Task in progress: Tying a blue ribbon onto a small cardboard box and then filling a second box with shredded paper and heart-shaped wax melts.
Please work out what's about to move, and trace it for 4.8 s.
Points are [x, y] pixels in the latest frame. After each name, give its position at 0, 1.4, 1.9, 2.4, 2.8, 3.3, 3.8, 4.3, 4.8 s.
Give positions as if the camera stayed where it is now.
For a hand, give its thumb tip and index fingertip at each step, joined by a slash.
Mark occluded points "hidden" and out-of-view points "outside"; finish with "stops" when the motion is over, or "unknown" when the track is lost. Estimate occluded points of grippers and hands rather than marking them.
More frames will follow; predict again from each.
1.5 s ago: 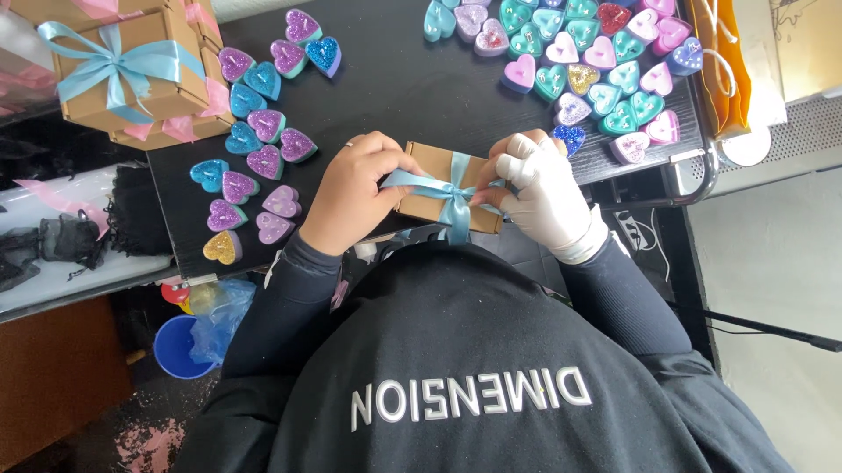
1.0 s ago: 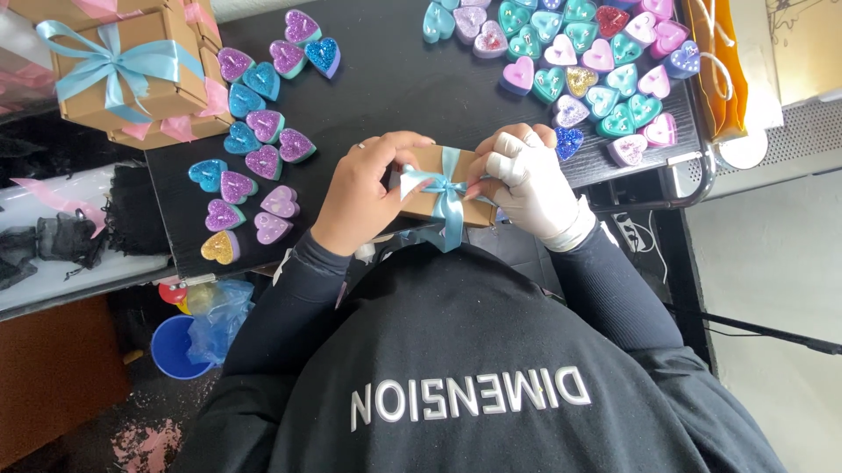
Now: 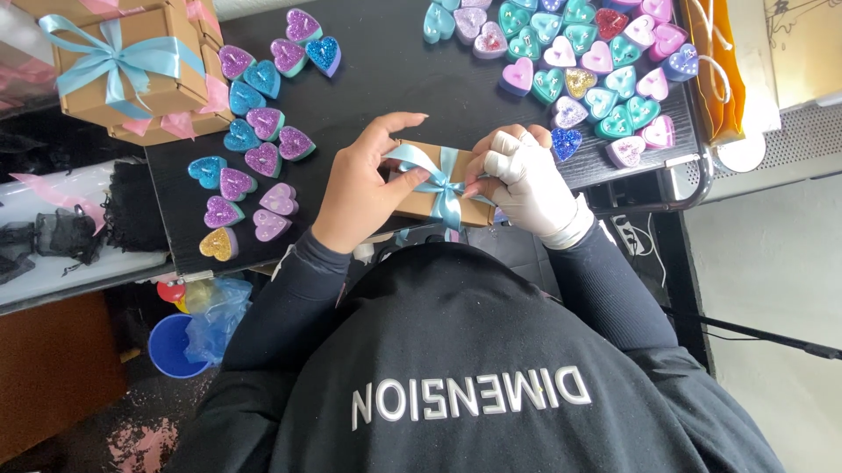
cardboard box tied with blue ribbon: [445, 185] [440, 177] [445, 163] [453, 165] [454, 166] [461, 168] [468, 166] [462, 162] [437, 200]
left hand: [426, 169]/[420, 117] [408, 141]/[417, 117] [376, 142]/[385, 110] [400, 137]/[406, 113] [402, 141]/[398, 161] [395, 143]/[401, 110] [393, 145]/[396, 108] [368, 167]/[352, 98] [437, 246]/[427, 151]
right hand: [465, 197]/[470, 186] [470, 169]/[465, 156] [476, 169]/[477, 158] [482, 210]/[498, 187] [499, 160]/[511, 156] [504, 169]/[518, 169] [509, 174]/[527, 175] [488, 228]/[498, 128] [456, 233]/[465, 159]

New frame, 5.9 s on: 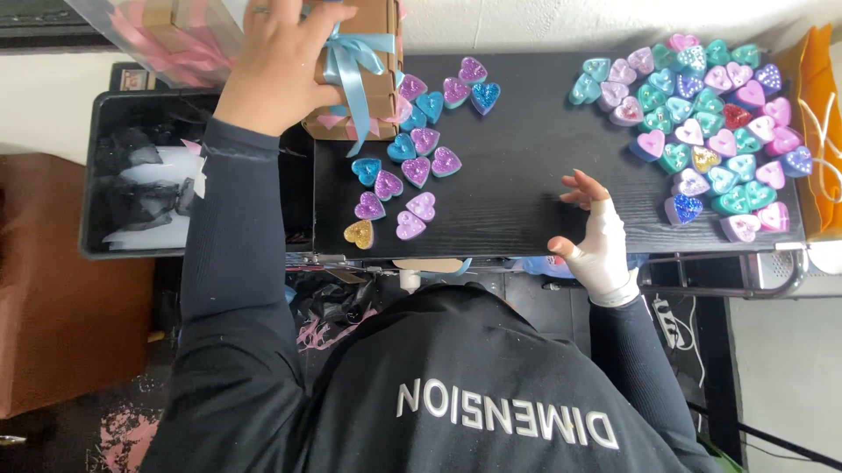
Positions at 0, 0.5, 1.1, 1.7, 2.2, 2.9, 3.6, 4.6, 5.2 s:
cardboard box tied with blue ribbon: [347, 59] [320, 61] stops
open cardboard box with hinged lid: hidden hidden hidden hidden hidden [508, 309] [559, 184] [549, 154] [549, 154]
left hand: [337, 94]/[343, 17] [318, 125]/[336, 63] [466, 314]/[475, 311] [415, 232]/[401, 211] [396, 247]/[389, 247] [493, 327]/[485, 329] [588, 232]/[580, 222] [492, 314]/[498, 309] [543, 301]/[543, 286]
right hand: [545, 251]/[580, 172] [585, 243]/[606, 216] [561, 293]/[567, 291] [577, 321]/[583, 319] [564, 302]/[567, 299] [575, 306]/[578, 303] [643, 310]/[636, 309] [554, 214]/[559, 208] [544, 253]/[545, 245]

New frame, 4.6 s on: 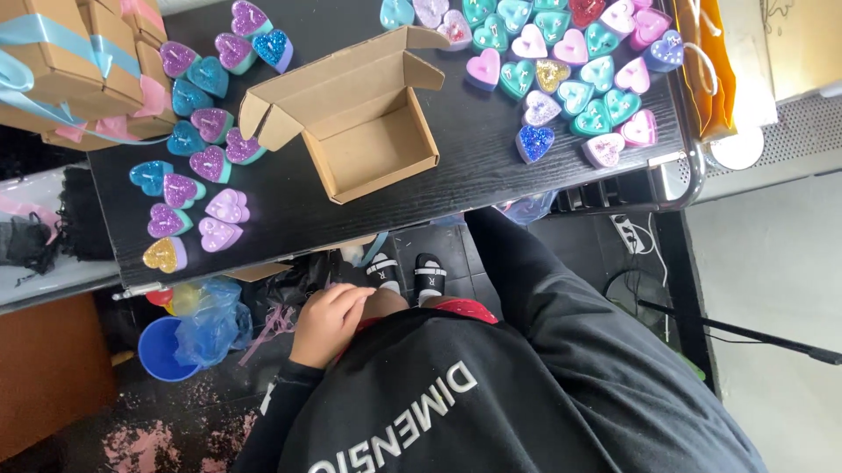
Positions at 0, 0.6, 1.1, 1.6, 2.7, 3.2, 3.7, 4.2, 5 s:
bunch of white shredded paper: hidden hidden hidden [470, 195] [479, 201] [497, 207] [512, 208] [498, 206] [536, 206]
left hand: [363, 298]/[369, 291] [437, 266]/[438, 249] [420, 262]/[417, 244] [459, 172]/[480, 176] [450, 162]/[452, 165] [456, 159]/[454, 165] [450, 156]/[454, 156] [483, 177]/[493, 179] [458, 161]/[454, 161]
right hand: [460, 165]/[467, 156] [454, 209]/[455, 200] [465, 195]/[473, 182] [475, 194]/[474, 189] [494, 203]/[486, 186] [513, 190]/[499, 189] [535, 185]/[525, 187] [516, 188]/[509, 192] [547, 185]/[542, 186]

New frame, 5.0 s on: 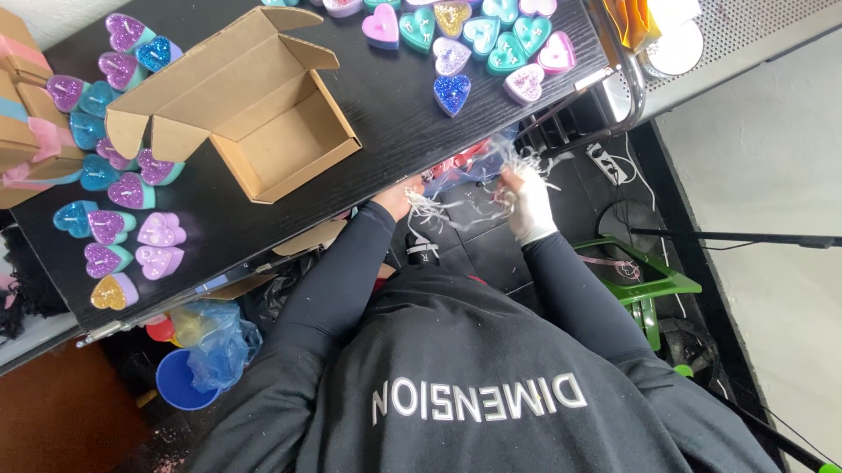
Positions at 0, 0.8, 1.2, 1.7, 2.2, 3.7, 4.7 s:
bunch of white shredded paper: [500, 191] [520, 237] [516, 233] [502, 223] [437, 259] [306, 229] [297, 221]
left hand: [414, 160]/[410, 161] [479, 157]/[463, 130] [470, 193]/[450, 161] [451, 206]/[445, 171] [395, 256]/[402, 254] [309, 250]/[286, 221] [302, 239]/[248, 179]
right hand: [502, 169]/[500, 170] [508, 233]/[502, 232] [504, 231]/[497, 231] [503, 219]/[491, 220] [434, 268]/[411, 250] [303, 239]/[282, 175] [317, 189]/[310, 183]

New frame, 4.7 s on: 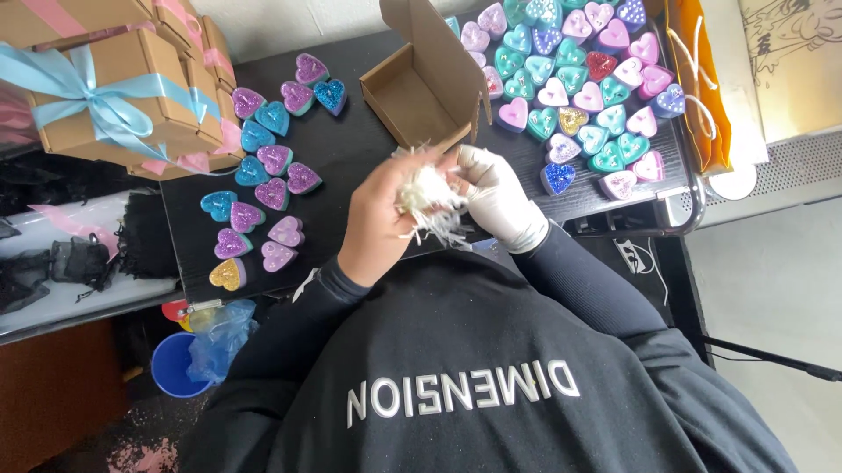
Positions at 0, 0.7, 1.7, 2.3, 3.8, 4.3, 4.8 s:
open cardboard box with hinged lid: [418, 92] [418, 92] [430, 148] [415, 149] [410, 165] stops
bunch of white shredded paper: [429, 197] [433, 205] [400, 184] [438, 158] [419, 171] [419, 169] [416, 162]
left hand: [443, 210]/[423, 153] [420, 206]/[428, 162] [398, 175]/[406, 145] [435, 158]/[444, 125] [419, 218]/[412, 187] [429, 228]/[395, 199] [438, 236]/[407, 192]
right hand: [441, 177]/[435, 172] [426, 207]/[428, 193] [454, 208]/[453, 192] [451, 212]/[456, 200] [444, 217]/[439, 188] [446, 213]/[445, 186] [439, 218]/[423, 185]

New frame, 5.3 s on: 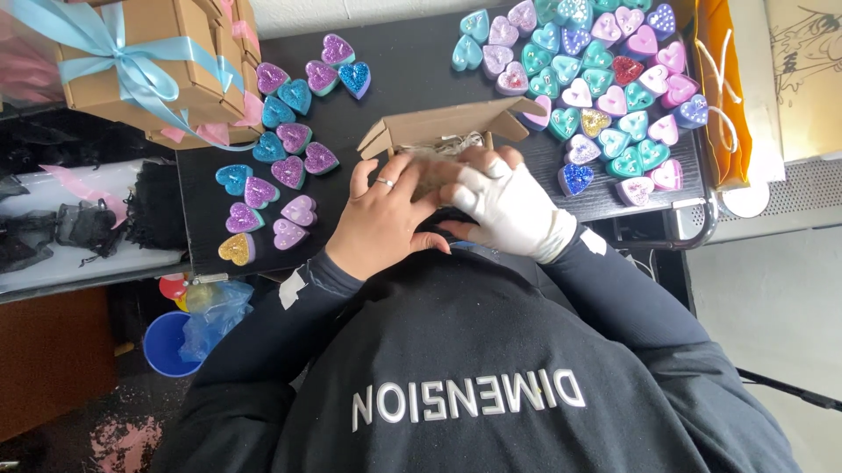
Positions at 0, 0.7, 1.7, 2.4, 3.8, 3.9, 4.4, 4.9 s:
open cardboard box with hinged lid: [441, 158] [443, 159] [446, 160] [450, 160] [444, 137] stops
small black organza pouch: [84, 227] [84, 227] [84, 227] [84, 227] [92, 230] [108, 234] [11, 241] [321, 263]
left hand: [454, 245]/[434, 197] [446, 225]/[413, 190] [437, 203]/[428, 175] [448, 220]/[423, 196] [122, 241]/[96, 239] [132, 242]/[107, 242] outside/[25, 237] [307, 238]/[334, 226]
right hand: [449, 231]/[446, 192] [453, 225]/[445, 182] [469, 213]/[474, 184] [454, 217]/[450, 196] [449, 197]/[449, 185] [456, 195]/[453, 183] [461, 199]/[458, 192] [386, 270]/[387, 257]

